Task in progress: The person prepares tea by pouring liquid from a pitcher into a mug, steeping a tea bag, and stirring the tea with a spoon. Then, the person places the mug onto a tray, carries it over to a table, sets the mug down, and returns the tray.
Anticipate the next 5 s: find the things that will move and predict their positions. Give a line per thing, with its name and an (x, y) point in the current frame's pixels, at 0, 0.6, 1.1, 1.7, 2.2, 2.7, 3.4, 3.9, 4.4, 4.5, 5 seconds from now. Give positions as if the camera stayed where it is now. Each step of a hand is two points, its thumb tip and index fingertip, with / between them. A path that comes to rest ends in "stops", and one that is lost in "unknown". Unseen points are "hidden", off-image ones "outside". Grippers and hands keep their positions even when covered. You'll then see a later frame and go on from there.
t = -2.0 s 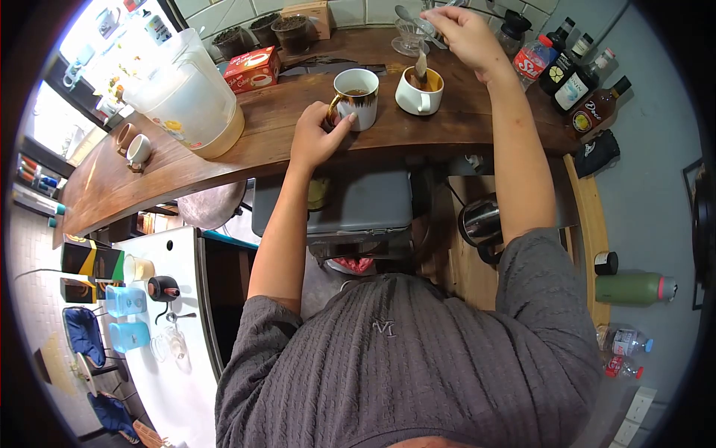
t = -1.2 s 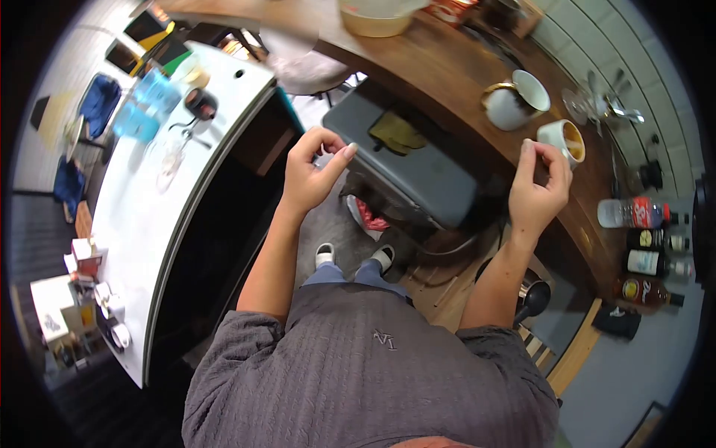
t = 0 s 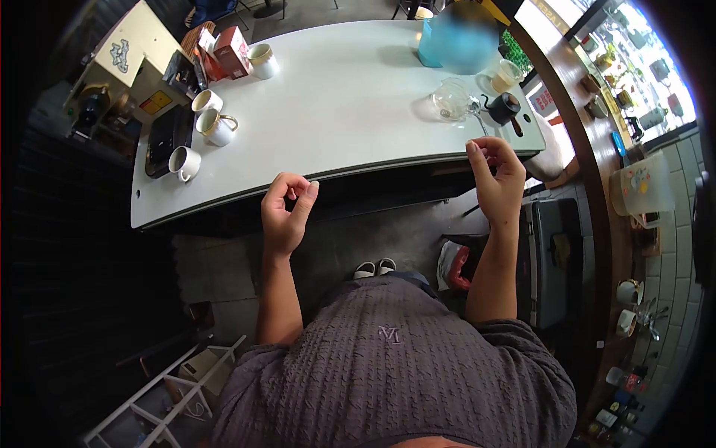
left hand: (315, 187)/(308, 193) (261, 221)/(258, 228) (162, 221)/(162, 223) (171, 274)/(171, 273) unknown
right hand: (471, 146)/(473, 145) (390, 154)/(393, 153) (252, 201)/(257, 200) (267, 356)/(273, 356) (286, 407)/(292, 406) (292, 415)/(297, 413) (292, 414)/(298, 412) (289, 413)/(295, 412) (287, 409)/(294, 406) (285, 408)/(291, 406) (295, 404)/(301, 403)

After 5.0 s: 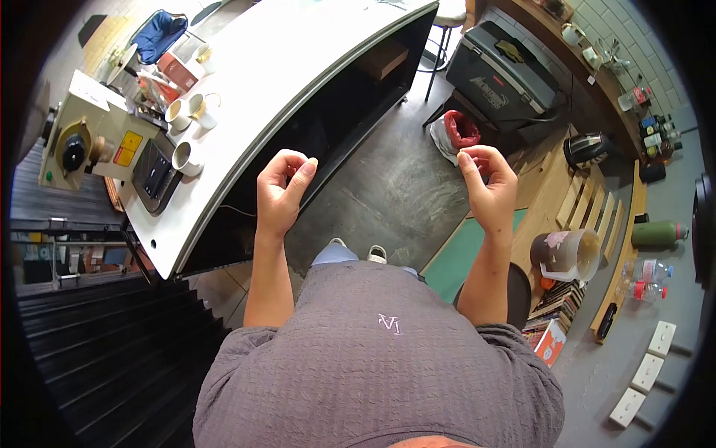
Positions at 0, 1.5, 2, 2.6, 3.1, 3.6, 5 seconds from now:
white mug with gold handle: (573, 34) (573, 34) (573, 34) (573, 34) (573, 34) (573, 34) outside
round dark brown tray: (512, 298) (488, 313) (493, 237) (491, 111) (482, 46) (476, 23) (312, 67)
left hand: (314, 163)/(309, 170) (510, 262)/(501, 257) (481, 169)/(472, 144) (431, 57)/(446, 67) (431, 3)/(444, 13) outside/(443, 2) (266, 84)/(274, 87)
right hand: (462, 158)/(464, 155) (449, 338)/(452, 340) (475, 307)/(489, 293) (529, 181)/(533, 163) (565, 74)/(556, 73) (557, 19)/(564, 27) outside

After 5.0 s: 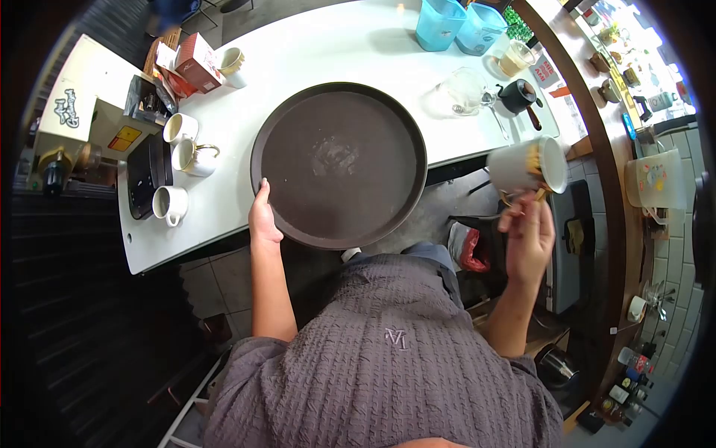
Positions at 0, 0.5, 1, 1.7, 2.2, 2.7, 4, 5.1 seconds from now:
white mug with gold handle: (527, 167) (395, 110) (351, 98) stops
round dark brown tray: (339, 166) (343, 141) (356, 129) stops
long metal spoon: (494, 115) (494, 115) (494, 115) (496, 116) (509, 129) (394, 68) (345, 86) (347, 94)
left hand: (264, 179)/(279, 175) (275, 150)/(294, 148) (292, 141)/(283, 164) (289, 137)/(278, 154) (292, 136)/(280, 154) (289, 136)/(280, 153) stops
right hand: (534, 202)/(520, 197) (404, 136)/(396, 144) (366, 116)/(364, 126) (500, 127)/(509, 129) (524, 135)/(524, 140) (420, 58)/(412, 57) (346, 81)/(345, 78) (351, 88)/(349, 88)

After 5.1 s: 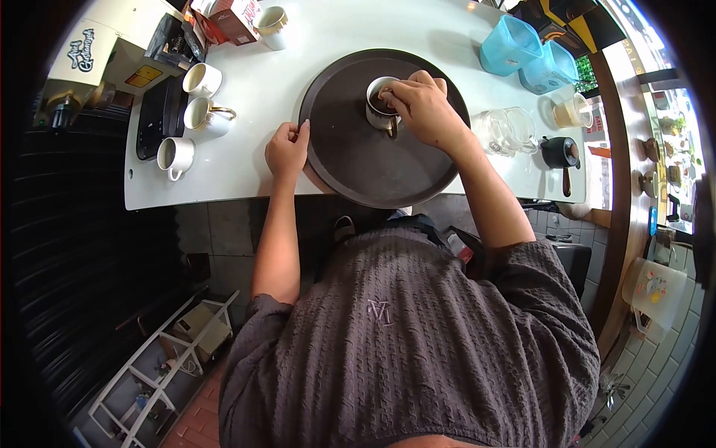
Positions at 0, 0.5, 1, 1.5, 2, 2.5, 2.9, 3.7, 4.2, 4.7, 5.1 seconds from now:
long metal spoon: (386, 97) (386, 97) (384, 92) (386, 90) (397, 92) (405, 91) (468, 144) (540, 180) (536, 169) stops
left hand: (306, 123)/(299, 135) (307, 124)/(299, 135) (306, 123)/(299, 134) (307, 124)/(299, 135) (308, 125)/(298, 136) (307, 126)/(299, 135) (308, 127)/(300, 135) (328, 164)/(313, 163) (324, 186)/(316, 186) (310, 176)/(307, 177) (296, 139)/(288, 138)
right hand: (391, 98)/(389, 96) (392, 98)/(388, 95) (391, 95)/(384, 89) (392, 92)/(390, 89) (405, 99)/(400, 91) (414, 124)/(407, 110) (480, 170)/(489, 161) (546, 201)/(545, 198) (538, 191)/(537, 192) (542, 193)/(543, 194) (471, 168)/(482, 163)

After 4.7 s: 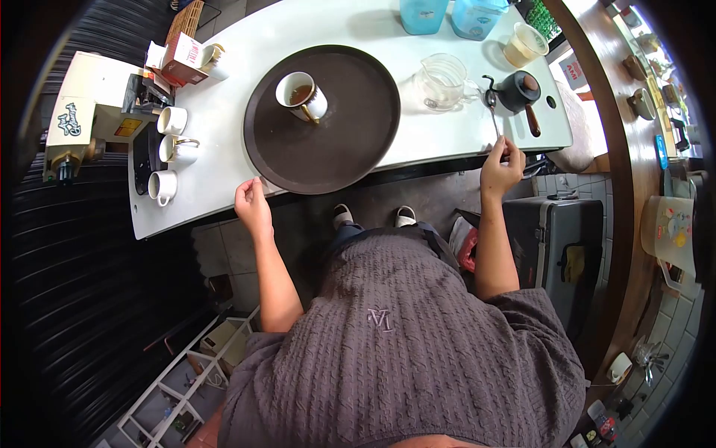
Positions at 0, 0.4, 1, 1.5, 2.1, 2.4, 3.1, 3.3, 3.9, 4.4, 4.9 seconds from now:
white mug with gold handle: (301, 96) (301, 96) (301, 96) (282, 104) (249, 146) (218, 225) (154, 320) (143, 327) (104, 306) (89, 263) (82, 212)
round dark brown tray: (321, 120) (321, 120) (320, 118) (297, 128) (285, 164) (258, 228) (177, 315) (162, 320) (117, 297) (100, 261) (94, 215)
left hand: (254, 178)/(255, 180) (239, 150)/(236, 151) (250, 110)/(245, 118) (217, 122)/(220, 120) (200, 201)/(200, 186) (205, 291)/(194, 275) (173, 361)/(169, 351) (162, 361)/(159, 354) (118, 333)/(118, 329) (93, 287)/(94, 281) (78, 226)/(81, 216)
right hand: (501, 140)/(504, 140) (398, 131)/(412, 123) (395, 113)/(404, 114) (380, 119)/(384, 125) (377, 104)/(380, 104) (309, 143)/(314, 141) (159, 276)/(161, 273) (140, 282)/(142, 280) (100, 263)/(101, 263) (92, 237)/(94, 237) (92, 208)/(95, 206)

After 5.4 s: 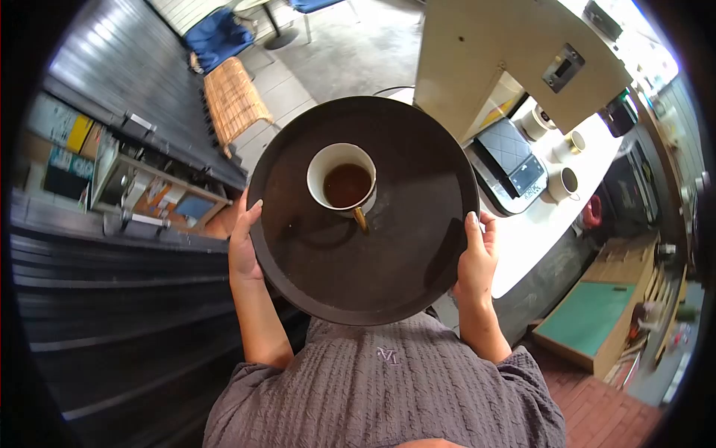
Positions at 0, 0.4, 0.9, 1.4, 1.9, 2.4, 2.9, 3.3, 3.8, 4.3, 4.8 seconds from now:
white mug with gold handle: (342, 179) (336, 104) (310, 62) (292, 31) (279, 14) outside outside outside outside outside outside
round dark brown tray: (362, 211) (340, 133) (321, 89) (296, 49) (274, 23) outside outside outside outside outside outside
left hand: (257, 204)/(262, 179) (263, 105)/(276, 95) (257, 68)/(268, 64) (251, 42)/(262, 43) (243, 29)/(252, 27) (266, 6)/(274, 7) outside outside outside outside outside
right hand: (473, 215)/(471, 210) (438, 168)/(440, 170) (393, 108)/(396, 111) (353, 52)/(357, 54) (320, 14)/(323, 17) outside outside outside outside outside outside

